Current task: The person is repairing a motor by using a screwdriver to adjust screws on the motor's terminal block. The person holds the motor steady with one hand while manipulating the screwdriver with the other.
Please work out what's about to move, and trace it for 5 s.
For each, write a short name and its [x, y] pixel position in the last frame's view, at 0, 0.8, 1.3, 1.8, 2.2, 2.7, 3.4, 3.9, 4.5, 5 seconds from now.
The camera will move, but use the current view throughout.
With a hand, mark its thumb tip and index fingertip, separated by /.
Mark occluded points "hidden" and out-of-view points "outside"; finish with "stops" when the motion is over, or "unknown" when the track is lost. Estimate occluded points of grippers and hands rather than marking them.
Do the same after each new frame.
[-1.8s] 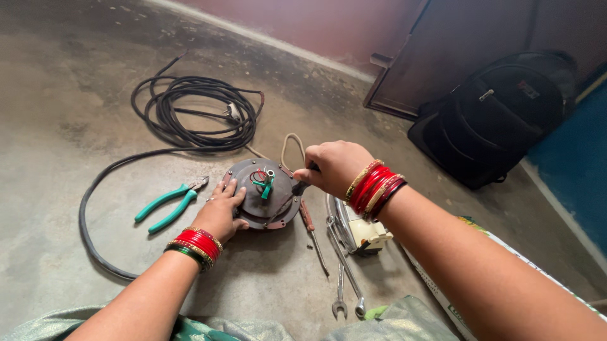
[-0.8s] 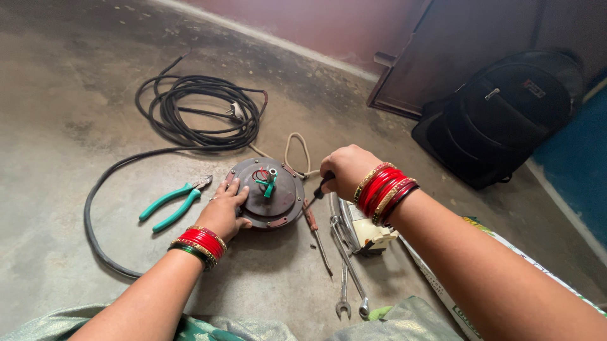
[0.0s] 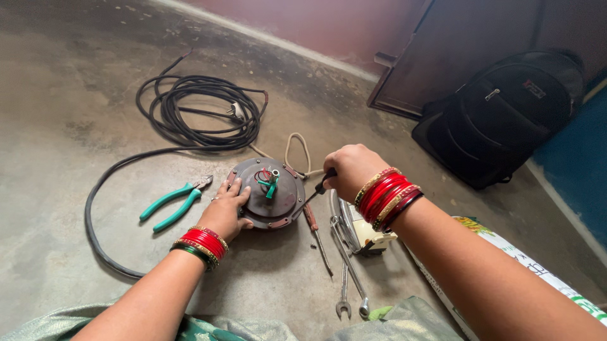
black-handled screwdriver: [319, 189] [321, 202] [317, 201] [309, 200] [304, 201] [303, 200] [292, 187] [288, 181] [288, 178] [296, 181]
right hand: [326, 183]/[329, 178] [332, 202]/[330, 190] [327, 203]/[325, 193] [320, 201]/[318, 188] [312, 202]/[310, 191] [311, 200]/[310, 191] [292, 173]/[291, 150] [285, 165]/[287, 141] [296, 165]/[285, 138] [298, 163]/[288, 141]

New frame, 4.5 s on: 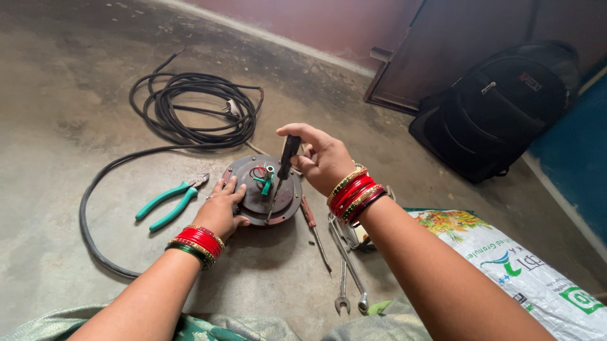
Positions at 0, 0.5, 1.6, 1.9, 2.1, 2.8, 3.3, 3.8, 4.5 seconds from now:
black-handled screwdriver: [283, 175] [290, 178] [295, 183] [298, 183] [300, 183] [297, 185] [294, 187] [291, 183] [292, 182]
right hand: [290, 162]/[280, 135] [293, 160]/[282, 138] [288, 171]/[284, 150] [308, 181]/[302, 165] [300, 171]/[320, 164] [312, 181]/[301, 166] [305, 186]/[295, 173] [296, 181]/[290, 156] [289, 175]/[294, 155]

